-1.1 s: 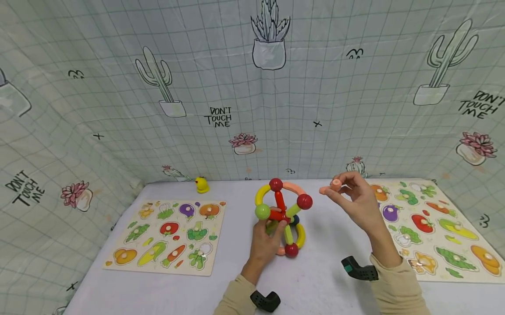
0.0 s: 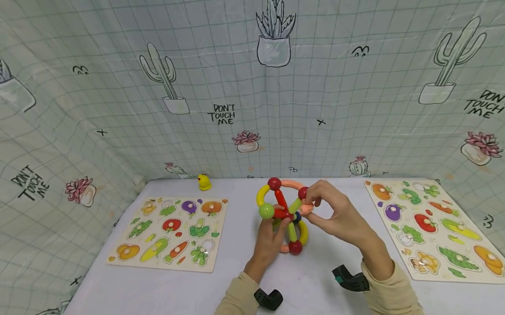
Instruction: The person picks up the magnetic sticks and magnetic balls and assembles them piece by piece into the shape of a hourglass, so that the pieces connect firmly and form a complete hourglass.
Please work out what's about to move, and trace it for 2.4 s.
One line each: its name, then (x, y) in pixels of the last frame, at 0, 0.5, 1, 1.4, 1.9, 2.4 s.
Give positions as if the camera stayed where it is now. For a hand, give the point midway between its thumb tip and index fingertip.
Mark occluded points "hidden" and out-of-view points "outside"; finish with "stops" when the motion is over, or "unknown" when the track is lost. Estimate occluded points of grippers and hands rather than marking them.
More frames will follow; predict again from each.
curved peach magnetic stick: (309, 207) (309, 207) (297, 213) (295, 214) (299, 215) (300, 213)
right hand: (305, 210) (305, 209) (296, 213) (293, 214) (298, 217) (299, 217)

